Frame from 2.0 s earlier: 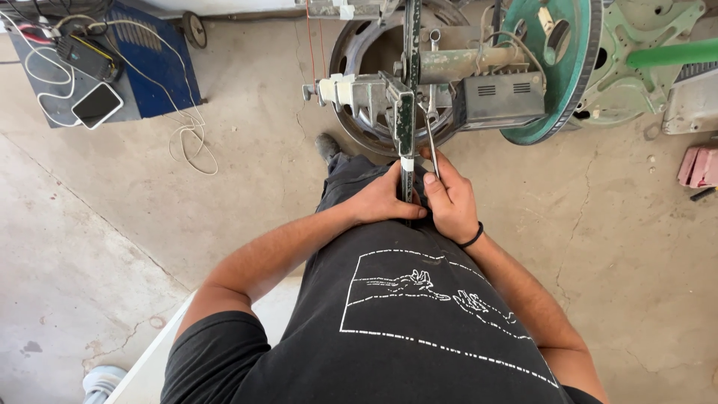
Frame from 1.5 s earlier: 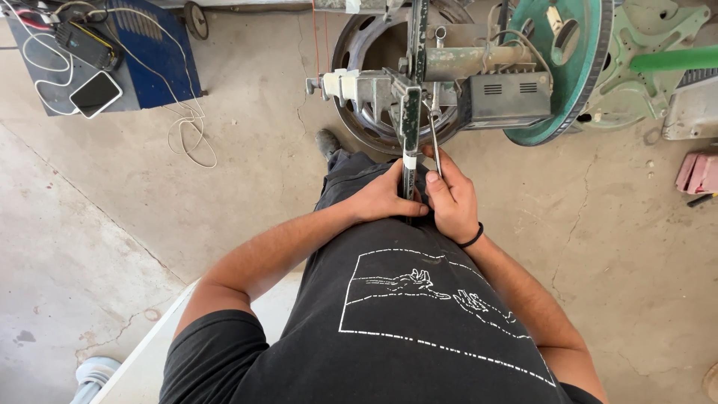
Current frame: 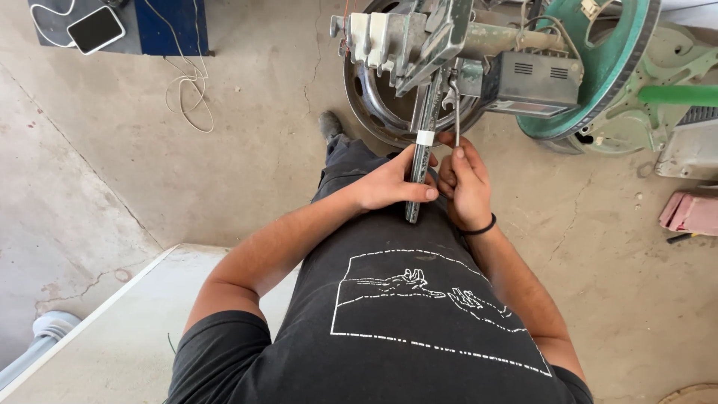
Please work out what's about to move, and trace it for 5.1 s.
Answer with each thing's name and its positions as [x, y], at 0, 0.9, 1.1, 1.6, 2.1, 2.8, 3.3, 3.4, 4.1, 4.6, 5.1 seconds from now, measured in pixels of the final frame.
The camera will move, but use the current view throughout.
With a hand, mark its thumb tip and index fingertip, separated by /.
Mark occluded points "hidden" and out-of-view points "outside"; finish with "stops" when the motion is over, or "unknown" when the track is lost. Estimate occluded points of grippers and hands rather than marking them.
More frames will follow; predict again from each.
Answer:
silver combination wrench: [458, 121] [450, 139] [454, 113] [457, 111] [460, 109] [447, 164] [440, 132] [438, 135] [438, 141] [450, 131] [464, 121]
rotating coil winder arm with stepped forms: [438, 50] [444, 55] [446, 41] [441, 42] [436, 44] [433, 59] [424, 63] [424, 66] [434, 68] [434, 62] [439, 57]
left hand: [439, 194]/[441, 160] [434, 189]/[429, 153] [440, 192]/[434, 153] [433, 192]/[429, 164] [409, 179]/[414, 166] [419, 150]/[418, 142] [416, 182]/[413, 164] [426, 192]/[424, 168] [429, 197]/[419, 168] [431, 200]/[416, 176] [422, 192]/[420, 181]
right hand: [458, 149]/[443, 135] [442, 147]/[439, 132] [444, 133]/[445, 123] [441, 81]/[450, 57] [454, 104]/[450, 97] [450, 120]/[442, 112] [439, 147]/[436, 126] [435, 148]/[433, 127] [437, 155]/[443, 127] [442, 113]/[430, 106] [449, 117]/[440, 120]

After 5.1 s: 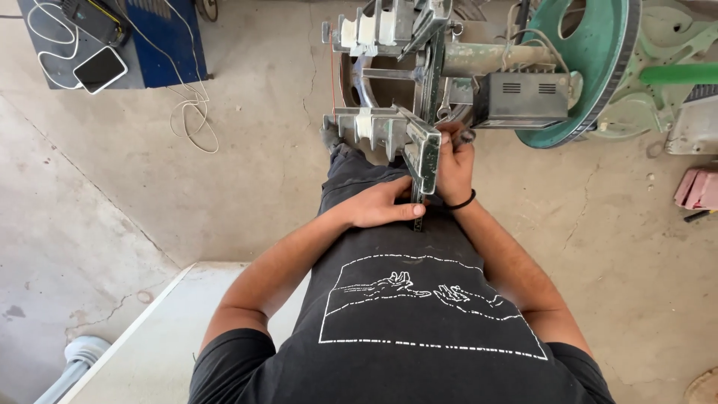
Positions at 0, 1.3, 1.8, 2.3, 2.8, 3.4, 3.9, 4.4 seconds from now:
silver combination wrench: [460, 135] [461, 127] [460, 114] [451, 118] [452, 112] hidden hidden hidden
left hand: [425, 210]/[422, 197] [316, 108]/[343, 79] [318, 110]/[340, 79] [315, 106]/[340, 75] [316, 106]/[339, 76] [314, 108]/[338, 78] [316, 101]/[336, 76] [320, 100]/[338, 75]
right hand: [445, 133]/[437, 135] [445, 132]/[443, 126] [451, 126]/[441, 127] [440, 122]/[439, 128] [444, 119]/[437, 120] [440, 128]/[438, 104] [425, 177]/[419, 143] [416, 166]/[424, 133]

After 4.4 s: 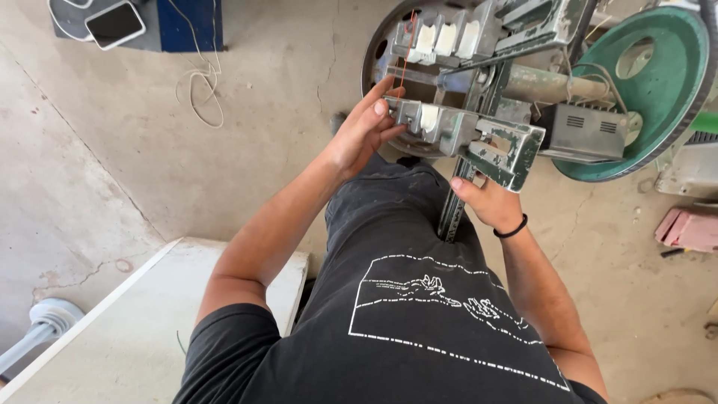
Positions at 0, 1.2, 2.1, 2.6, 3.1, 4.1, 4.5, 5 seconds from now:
silver combination wrench: hidden hidden [528, 251] [478, 235] hidden hidden hidden hidden
rotating coil winder arm with stepped forms: [485, 90] [472, 97] [486, 98] [492, 89] [493, 82] [498, 76] [495, 75] [490, 80]
left hand: [384, 102]/[392, 75] [379, 117]/[384, 57] [366, 67]/[373, 35] [395, 55]/[393, 22] [399, 52]/[395, 23] [405, 56]/[397, 27] [400, 61]/[397, 35] [396, 65]/[397, 44]
right hand: [456, 179]/[465, 146] [467, 154]/[469, 170] [493, 233]/[471, 226] [456, 216]/[446, 226] [493, 126]/[502, 105] [496, 123]/[486, 119] [491, 123]/[480, 125] [483, 117]/[472, 124]

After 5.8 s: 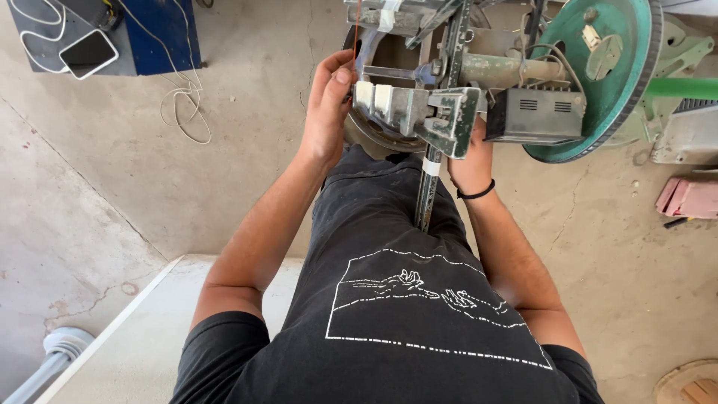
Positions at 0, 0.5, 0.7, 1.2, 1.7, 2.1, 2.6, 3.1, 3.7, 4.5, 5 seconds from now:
silver combination wrench: hidden [466, 114] [467, 113] hidden hidden hidden hidden hidden hidden [464, 171] [457, 170]
rotating coil winder arm with stepped forms: [449, 76] [446, 76] [444, 78] [441, 81] [443, 78] [446, 79] [445, 75] [448, 75] [446, 78] [450, 112] [451, 120]
left hand: [345, 72]/[353, 56] [345, 76]/[352, 60] [344, 77]/[351, 60] [341, 78]/[354, 62] [342, 77]/[353, 61] [341, 77]/[351, 63] [341, 76]/[351, 61] [338, 70]/[350, 38] [336, 74]/[353, 47] [447, 216]/[421, 165] [451, 211]/[425, 172]
right hand: [451, 111]/[440, 124] [461, 116]/[449, 110] [461, 113]/[451, 119] [459, 136]/[443, 128] [436, 122]/[434, 135] [432, 163]/[422, 134] [429, 157]/[426, 147] [450, 148]/[437, 116] [455, 147]/[433, 122] [445, 169]/[447, 155] [437, 169]/[443, 159]

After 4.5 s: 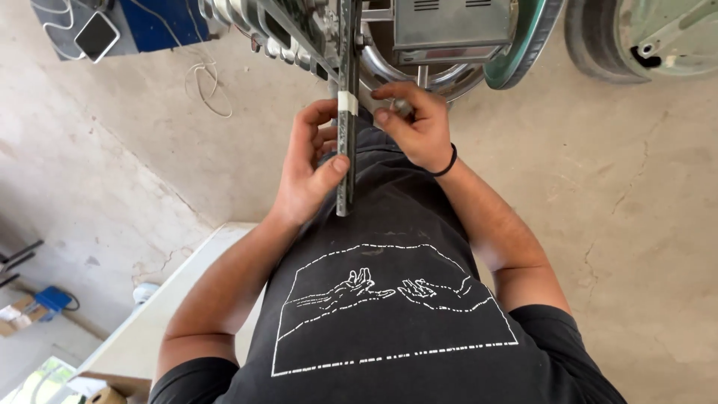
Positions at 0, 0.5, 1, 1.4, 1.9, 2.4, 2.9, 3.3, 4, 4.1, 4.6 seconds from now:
silver combination wrench: [399, 109] [383, 106] [374, 89] [367, 83] [383, 93] [390, 95] [389, 98] [391, 90] [394, 88] [393, 89] [384, 103]
strip of white masking tape: [347, 103] [347, 103] [347, 103] [347, 103] [347, 103] [347, 103] [347, 103] [353, 109] [361, 113] [358, 114] [340, 126]
rotating coil winder arm with stepped forms: [342, 28] [338, 39] [335, 57] [335, 62] [340, 65] [343, 66] [343, 62] [345, 62] [354, 56] stops
left hand: [348, 162]/[334, 103] [350, 155]/[336, 112] [350, 155]/[337, 117] [350, 154]/[337, 119] [349, 151]/[329, 111] [356, 154]/[338, 117] [358, 154]/[340, 119] [359, 153]/[341, 118] [355, 156]/[337, 119] [354, 154]/[335, 118] [345, 130]/[339, 128]
right hand: [374, 108]/[376, 91] [358, 108]/[361, 95] [356, 104]/[360, 95] [354, 100]/[358, 90] [358, 112]/[364, 103] [361, 110]/[361, 105] [361, 111]/[364, 107] [362, 106]/[366, 95] [377, 109]/[384, 112] [378, 112]/[382, 115] [361, 124]/[369, 135]

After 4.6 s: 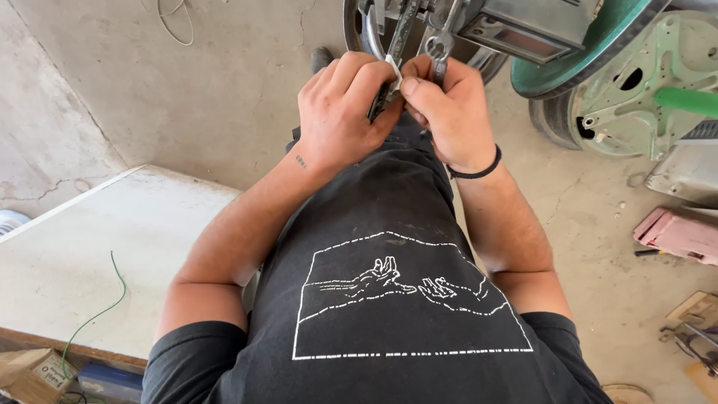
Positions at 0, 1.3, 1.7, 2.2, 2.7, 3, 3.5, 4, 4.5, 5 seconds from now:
silver combination wrench: [439, 70] [408, 214] [418, 223] [380, 214] [422, 219] [544, 167] hidden hidden hidden hidden
strip of white masking tape: [396, 74] [341, 46] [385, 111] [440, 96] [470, 129] [415, 115] [373, 150] [346, 166] outside outside
rotating coil winder arm with stepped forms: [404, 18] outside outside outside outside outside outside outside outside outside
left hand: [387, 85]/[384, 79] [331, 50]/[325, 56] [390, 127]/[387, 132] [453, 108]/[454, 113] [477, 153]/[473, 153] [393, 143]/[392, 137] [350, 171]/[332, 164] [310, 162]/[313, 160] outside outside
right hand: [406, 84]/[410, 98] [375, 180]/[411, 146] [384, 181]/[418, 151] [339, 186]/[363, 130] [397, 206]/[414, 150] [558, 158]/[527, 143] [537, 49]/[539, 48] [580, 24]/[575, 29] [490, 158]/[493, 166] outside

